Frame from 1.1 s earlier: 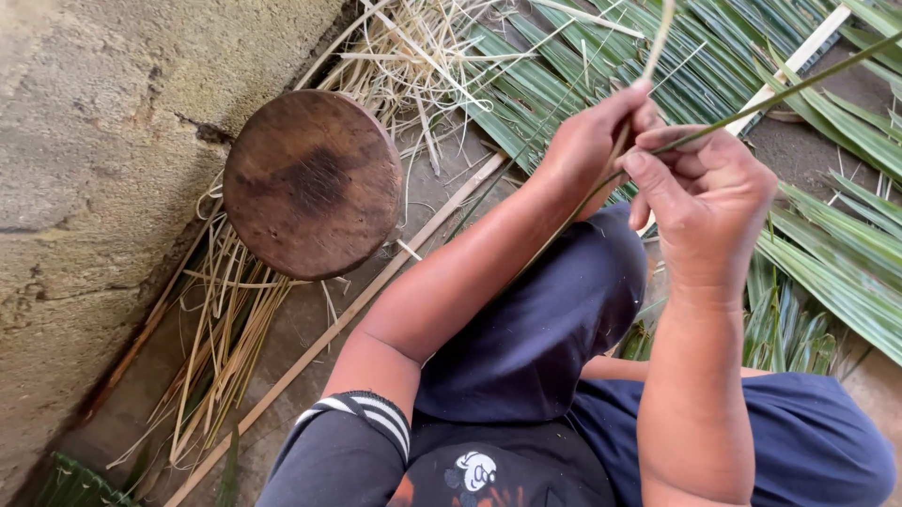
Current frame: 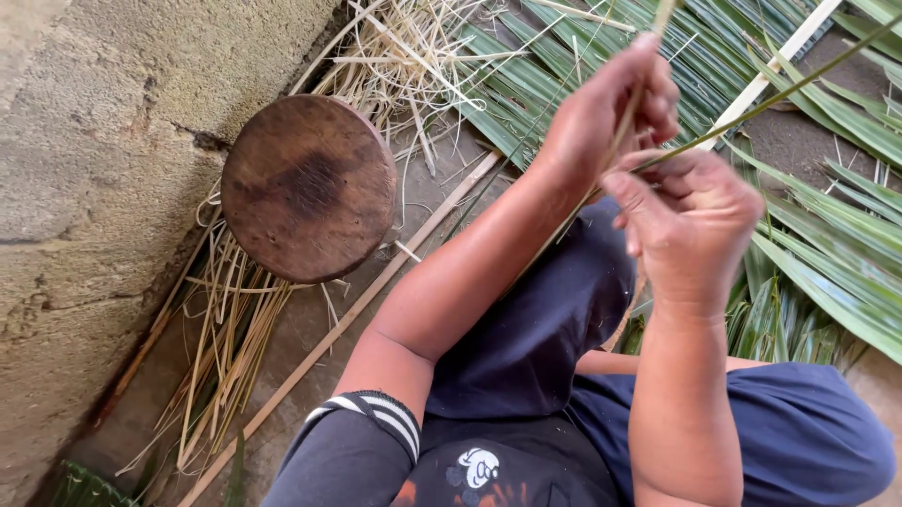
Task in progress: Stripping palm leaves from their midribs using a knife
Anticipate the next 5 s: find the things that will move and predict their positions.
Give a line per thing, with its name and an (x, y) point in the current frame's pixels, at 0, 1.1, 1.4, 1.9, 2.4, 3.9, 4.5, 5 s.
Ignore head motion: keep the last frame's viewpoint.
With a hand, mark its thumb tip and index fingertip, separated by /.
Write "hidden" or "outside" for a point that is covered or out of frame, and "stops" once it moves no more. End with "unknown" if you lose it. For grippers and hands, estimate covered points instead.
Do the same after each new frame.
thin green palm midrib strip: (691, 144) (677, 132) (652, 141) (662, 130) (656, 126) (718, 62) (693, 124) (759, 143)
thin pale fibre strip: (648, 59) (645, 62) (585, 71) (626, 61) (620, 66) outside (580, 116) (520, 160)
left hand: (621, 51)/(630, 97) (623, 58)/(640, 105) (589, 38)/(596, 74) (606, 51)/(616, 92) (597, 48)/(609, 91) outside/(722, 49) (535, 76)/(542, 88) (437, 154)/(437, 149)
right hand: (611, 182)/(631, 170) (605, 164)/(627, 158) (591, 174)/(611, 165) (601, 161)/(621, 157) (596, 159)/(618, 155) (643, 89)/(648, 84) (651, 134)/(655, 136) (732, 143)/(735, 144)

